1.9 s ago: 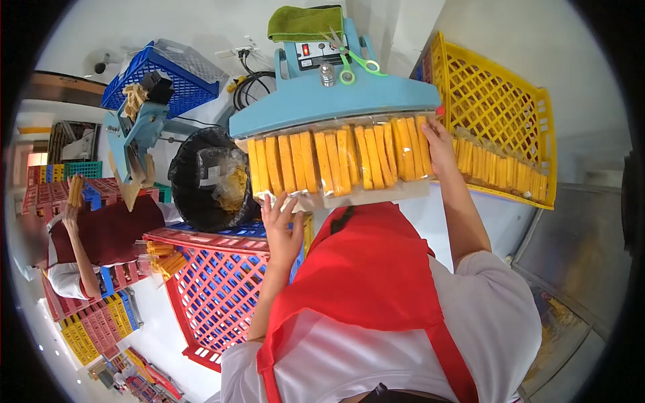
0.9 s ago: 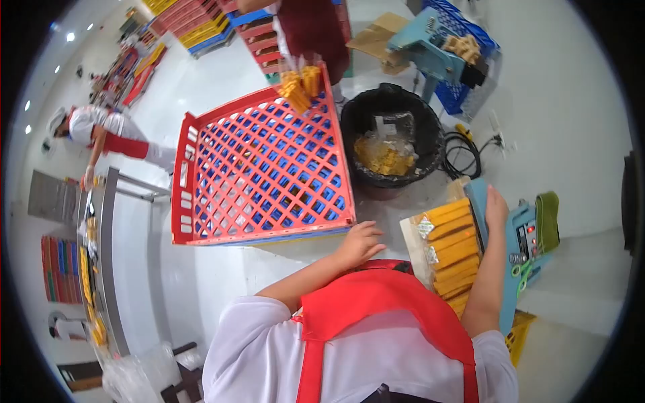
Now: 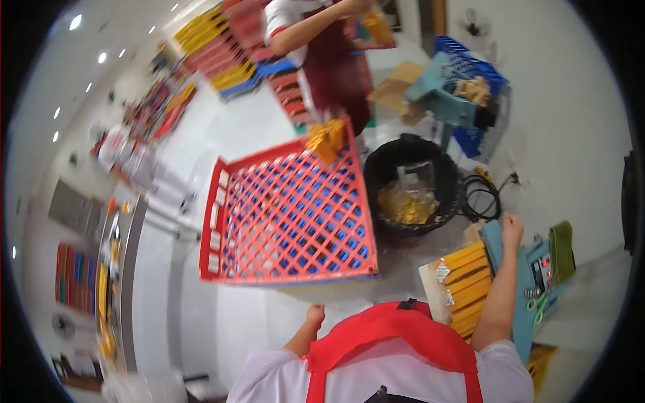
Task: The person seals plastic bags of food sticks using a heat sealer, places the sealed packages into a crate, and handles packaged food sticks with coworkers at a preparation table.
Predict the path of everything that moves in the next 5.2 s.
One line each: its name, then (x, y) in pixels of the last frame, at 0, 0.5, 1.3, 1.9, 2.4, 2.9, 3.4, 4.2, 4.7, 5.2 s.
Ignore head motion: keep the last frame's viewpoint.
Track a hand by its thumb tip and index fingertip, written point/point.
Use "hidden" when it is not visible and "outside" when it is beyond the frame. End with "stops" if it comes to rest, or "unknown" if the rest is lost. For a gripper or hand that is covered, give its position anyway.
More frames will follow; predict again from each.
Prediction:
left hand: (325, 305)/(324, 306) (295, 255)/(303, 254) (325, 270)/(329, 275) (325, 275)/(305, 267) unknown
right hand: (506, 214)/(506, 221) (501, 213)/(503, 218) (505, 214)/(505, 220) (504, 216)/(505, 221) (504, 218)/(506, 223) (504, 217)/(505, 223) (504, 217)/(505, 223) (523, 242)/(527, 241) (508, 370)/(517, 376) (490, 367)/(495, 367)

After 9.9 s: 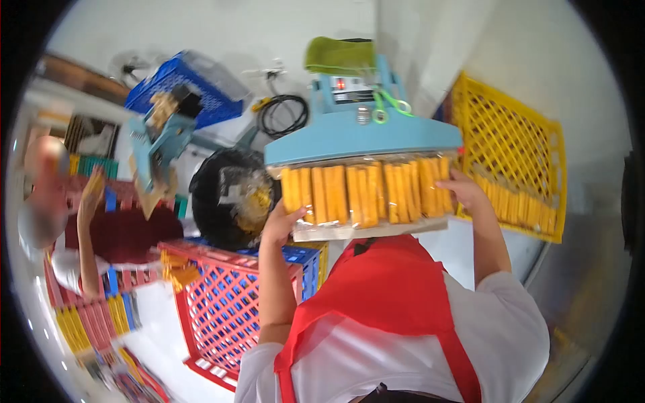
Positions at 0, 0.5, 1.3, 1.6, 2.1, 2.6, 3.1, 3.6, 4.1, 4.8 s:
clear bag of yellow food sticks: (330, 193) (337, 190) (338, 188) (338, 187) (339, 186) (339, 186) (338, 188) (339, 190) (338, 195) (342, 200)

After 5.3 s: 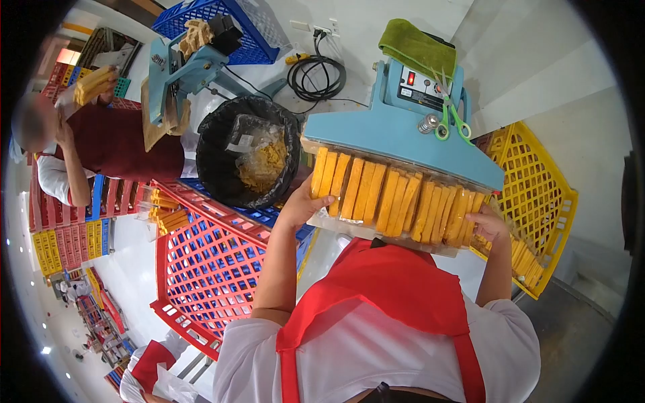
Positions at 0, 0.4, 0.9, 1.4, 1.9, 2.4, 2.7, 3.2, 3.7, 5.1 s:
clear bag of yellow food sticks: (330, 178) (329, 179) (330, 171) (331, 168) (324, 184) (325, 176) (319, 174) (315, 184) (311, 187) (302, 191)
left hand: (334, 197)/(330, 173) (334, 197)/(328, 173) (334, 201)/(334, 182) (332, 199)/(332, 182) (355, 168)/(346, 153) (350, 167)/(344, 145) (323, 183)/(314, 165) (310, 192)/(305, 174) (305, 197)/(300, 176) (308, 208)/(301, 191)
right hand: (467, 215)/(466, 199) (468, 215)/(467, 199) (468, 216)/(467, 201) (469, 215)/(468, 202) (496, 213)/(492, 208) (509, 222)/(508, 214) (391, 211)/(400, 186) (340, 197)/(358, 157) (336, 204)/(346, 171) (454, 214)/(473, 197)

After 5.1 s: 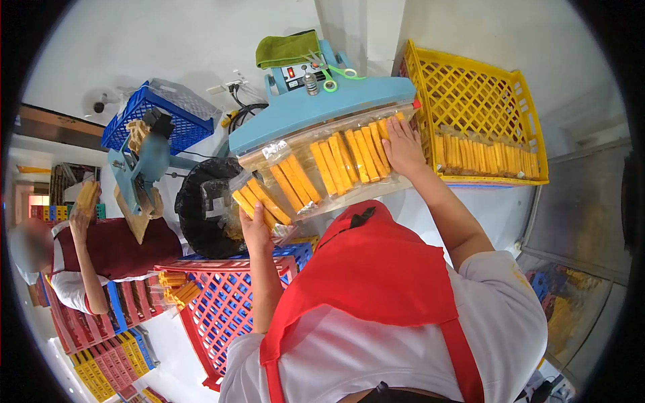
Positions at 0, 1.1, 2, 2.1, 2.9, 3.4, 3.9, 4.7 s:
clear bag of yellow food sticks: (260, 203) (285, 185) (480, 164) (489, 159) (432, 113) stops
clear bag of yellow food sticks: (294, 180) (320, 161) (504, 174) (507, 167) (448, 116) (443, 113) stops
clear bag of yellow food sticks: (335, 164) hidden hidden hidden hidden (476, 103) (465, 110) (465, 110)
clear bag of yellow food sticks: (367, 153) (367, 153) (367, 153) (367, 153) (367, 153) (367, 153) (367, 153) (422, 149)
clear bag of yellow food sticks: (394, 137) hidden hidden hidden hidden (493, 98) (479, 106) (499, 94)
left hand: (259, 203)/(251, 196) (258, 178)/(278, 166) (487, 144)/(475, 122) (493, 142)/(482, 127) (438, 97)/(438, 103) (477, 106)/(469, 92) (473, 139)/(467, 132) (454, 162)/(413, 147)
right hand: (384, 142)/(391, 120) (313, 151)/(331, 145) (522, 165)/(506, 151) (524, 157)/(511, 149) (460, 106)/(456, 109) (489, 106)/(488, 102) (473, 117)/(475, 113) (456, 147)/(434, 125)

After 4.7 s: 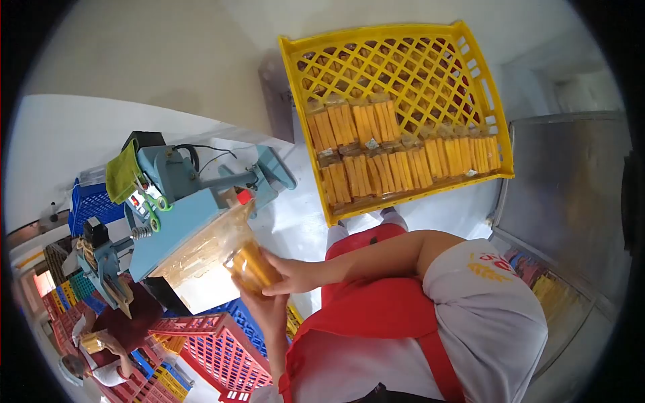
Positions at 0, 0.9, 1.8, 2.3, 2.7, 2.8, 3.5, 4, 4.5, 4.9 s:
left hand: (287, 283)/(240, 272) (359, 342)/(350, 343) (368, 378)/(374, 372) (390, 377)/(396, 371) (401, 385)/(405, 382) (402, 390)/(406, 386) outside outside outside outside
right hand: (264, 293)/(251, 247) (403, 134)/(406, 123) (303, 318)/(302, 310) (299, 390)/(297, 385) (321, 394)/(320, 391) (320, 390)/(318, 388) (313, 398)/(311, 394) outside outside outside

